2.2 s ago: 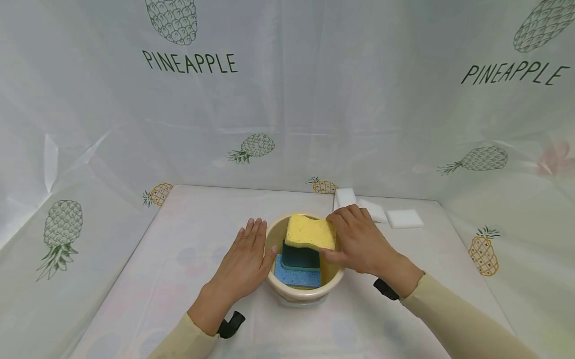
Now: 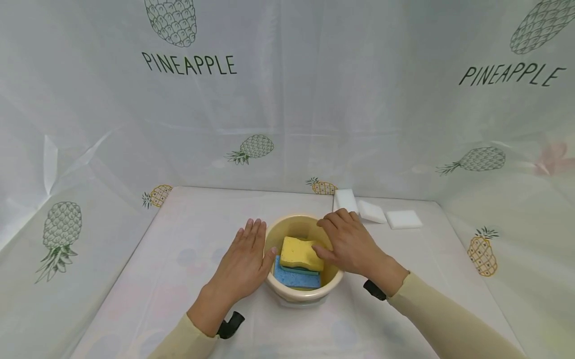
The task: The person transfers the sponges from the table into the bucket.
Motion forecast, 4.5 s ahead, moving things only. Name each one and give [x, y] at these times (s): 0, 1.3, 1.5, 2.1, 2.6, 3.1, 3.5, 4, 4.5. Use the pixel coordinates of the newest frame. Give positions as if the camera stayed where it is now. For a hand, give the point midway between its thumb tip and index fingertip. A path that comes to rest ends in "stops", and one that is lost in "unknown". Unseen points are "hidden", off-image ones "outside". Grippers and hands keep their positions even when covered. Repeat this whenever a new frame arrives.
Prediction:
orange sponge: hidden [361, 249] [361, 251] [370, 251] [369, 251] [371, 248] [375, 230] [331, 239] [306, 255]
right hand: [319, 238] [372, 256] [370, 264] [391, 262] [387, 263] [389, 260] [397, 242] [352, 245] [321, 259]

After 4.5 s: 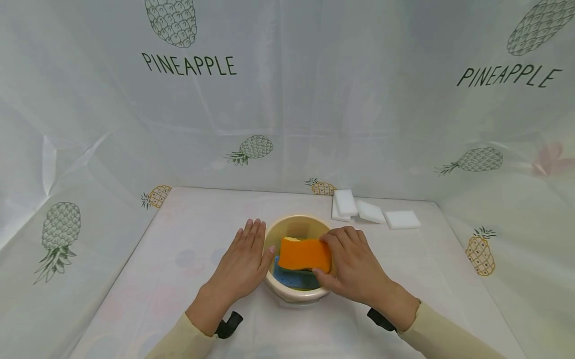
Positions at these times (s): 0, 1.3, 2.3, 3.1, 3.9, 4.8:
orange sponge: [305, 255] [299, 260] [302, 281] stops
right hand: [321, 259] [310, 264] [323, 253] [369, 227] [420, 219] [419, 221]

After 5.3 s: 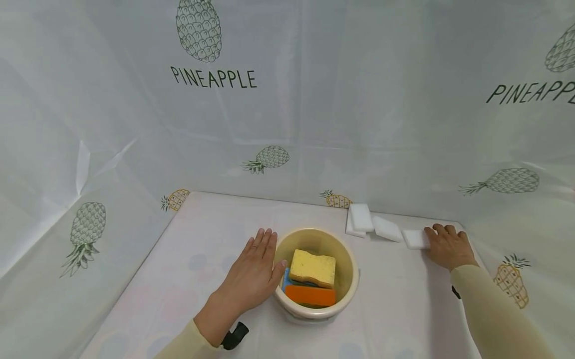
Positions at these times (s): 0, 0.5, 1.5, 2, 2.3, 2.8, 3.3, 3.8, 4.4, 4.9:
white sponge: [418, 238] [424, 237] [417, 226] [397, 223] [386, 219] [365, 220] [340, 225] [320, 245] [316, 254] [315, 254]
right hand: [438, 241] [445, 245] [435, 235] [418, 228] [403, 225] [383, 225] [357, 231] [334, 249] [327, 259] [326, 259]

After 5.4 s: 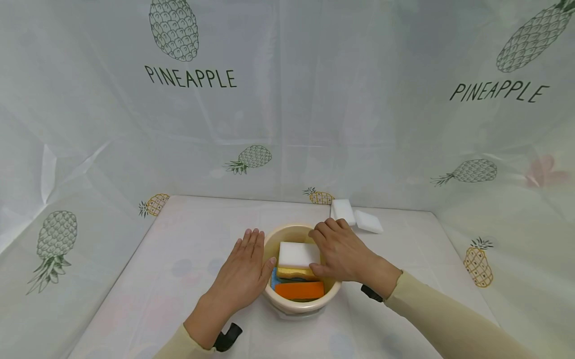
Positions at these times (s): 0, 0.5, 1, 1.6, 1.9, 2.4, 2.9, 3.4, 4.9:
right hand: [312, 253] [322, 242] [360, 219] [383, 219] [386, 219] [387, 223] [382, 224] stops

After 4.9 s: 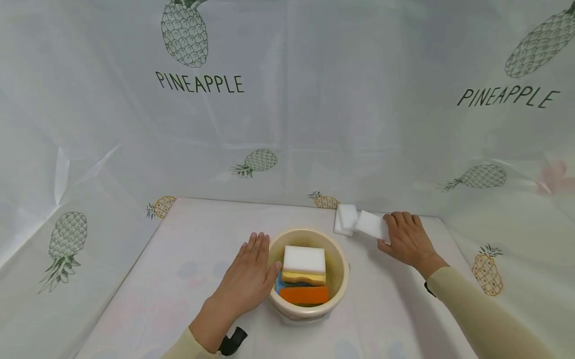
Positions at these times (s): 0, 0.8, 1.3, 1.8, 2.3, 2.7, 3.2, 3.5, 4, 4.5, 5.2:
white sponge: [372, 225] [353, 224] [323, 239] [308, 249] [303, 252] stops
right hand: [389, 231] [367, 229] [336, 245] [318, 253] [314, 253] [313, 255] [316, 252] [335, 230] [361, 213] [357, 222] [356, 232]

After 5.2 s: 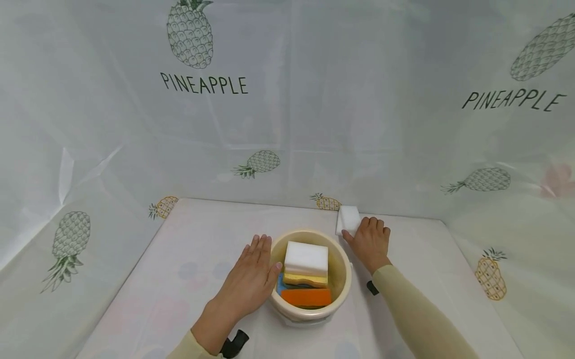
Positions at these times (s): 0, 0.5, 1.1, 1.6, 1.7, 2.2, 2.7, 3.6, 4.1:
white sponge: [351, 219] [350, 219] [351, 219] [357, 217] [357, 216] [353, 215] [330, 233] [308, 274] [304, 285]
right hand: [359, 234] [356, 234] [360, 232] [370, 230] [371, 229] [368, 223] [348, 240] [323, 279] [322, 282]

